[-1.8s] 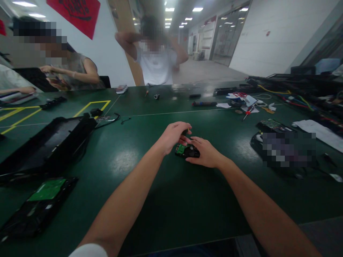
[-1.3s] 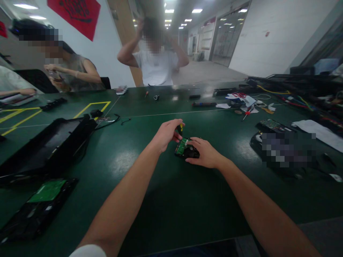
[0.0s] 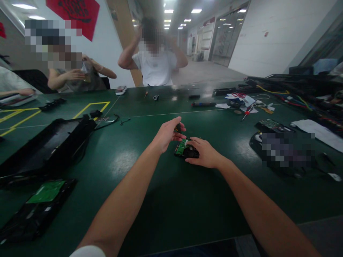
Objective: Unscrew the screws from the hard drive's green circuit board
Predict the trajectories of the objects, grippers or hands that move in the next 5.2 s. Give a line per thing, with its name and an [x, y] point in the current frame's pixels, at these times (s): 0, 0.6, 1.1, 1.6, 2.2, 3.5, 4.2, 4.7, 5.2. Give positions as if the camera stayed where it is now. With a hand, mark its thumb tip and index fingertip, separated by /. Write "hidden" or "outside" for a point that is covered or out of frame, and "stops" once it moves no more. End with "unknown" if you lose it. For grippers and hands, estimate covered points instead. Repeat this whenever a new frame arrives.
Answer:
yellow and black screwdriver: [177, 131] [184, 134] [180, 132] [177, 129] [178, 128] [180, 133] [180, 131] [180, 132] [177, 130]
left hand: [180, 118]/[184, 126] [189, 122]/[190, 127] [184, 122]/[187, 126] [179, 120]/[183, 123] [177, 119]/[180, 123] [186, 121]/[187, 127] [184, 121]/[186, 125] [184, 122]/[188, 127] [180, 120]/[184, 125]

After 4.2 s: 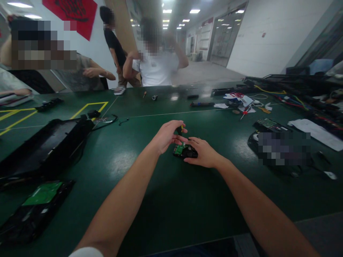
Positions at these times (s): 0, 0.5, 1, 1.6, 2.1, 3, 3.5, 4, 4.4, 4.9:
yellow and black screwdriver: [180, 131] [179, 132] [176, 130] [175, 131] [180, 133] [179, 130] [174, 125] [177, 124] [177, 126] [175, 124]
left hand: [183, 121]/[185, 125] [183, 122]/[187, 126] [179, 120]/[183, 125] [178, 120]/[181, 124] [187, 123]/[188, 127] [183, 118]/[182, 124] [180, 118]/[182, 118] stops

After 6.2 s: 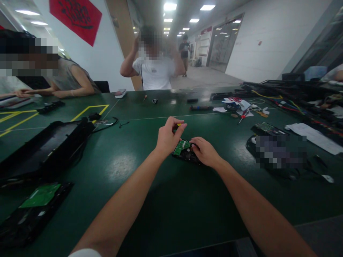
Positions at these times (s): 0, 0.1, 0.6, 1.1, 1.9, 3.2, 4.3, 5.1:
left hand: [185, 125]/[183, 123] [183, 124]/[181, 122] [180, 123]/[183, 122] [184, 123]/[187, 123] [180, 123]/[183, 126] [180, 122]/[183, 127] [177, 122]/[181, 125] [180, 122]/[182, 125]
right hand: [194, 145]/[188, 143] [191, 146]/[187, 142] [181, 160]/[182, 147] [184, 162]/[182, 147] stops

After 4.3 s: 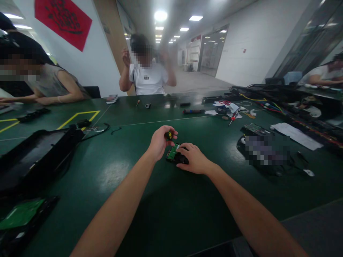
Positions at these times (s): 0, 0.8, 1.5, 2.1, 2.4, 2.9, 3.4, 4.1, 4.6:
left hand: [169, 127]/[173, 130] [172, 126]/[174, 129] [167, 126]/[170, 130] [170, 127]/[174, 131] [177, 130]/[179, 134] [173, 127]/[174, 130] [173, 126]/[176, 130] [173, 126]/[175, 130] [168, 127]/[173, 130]

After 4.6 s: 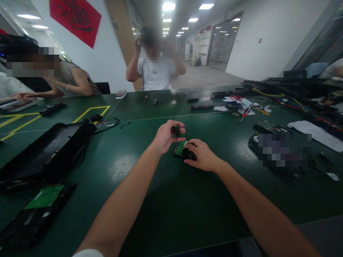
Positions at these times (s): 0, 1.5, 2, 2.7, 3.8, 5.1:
left hand: [177, 122]/[182, 125] [178, 121]/[179, 124] [180, 120]/[181, 123] [189, 125]/[187, 128] [182, 122]/[186, 126] [183, 122]/[185, 125]

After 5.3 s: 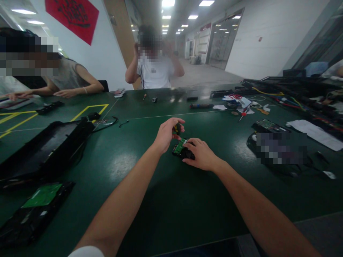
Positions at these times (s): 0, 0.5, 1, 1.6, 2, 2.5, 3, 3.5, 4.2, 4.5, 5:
yellow and black screwdriver: [177, 130] [177, 130] [175, 127] [175, 124] [177, 124] [177, 123] [171, 120] [167, 140] [158, 166] stops
hard drive with green circuit board: [187, 151] [187, 151] [187, 151] [187, 151] [187, 151] [187, 151] [187, 151] [187, 151] [186, 153] [181, 157] [182, 156]
left hand: [178, 121]/[183, 123] [176, 120]/[181, 125] [184, 123]/[184, 126] [184, 123]/[182, 122] [184, 124]/[185, 120] [183, 124]/[185, 119] [179, 119]/[180, 117] [173, 143]/[172, 143] [172, 153]/[173, 149] stops
right hand: [184, 160]/[183, 146] [180, 159]/[183, 147] [202, 139]/[198, 138] [202, 140]/[199, 140] [204, 140]/[203, 142] [205, 138]/[203, 140] [204, 138]/[203, 139] [200, 140]/[199, 140] [189, 141]/[188, 144] [176, 148]/[174, 150] [179, 145]/[177, 147]

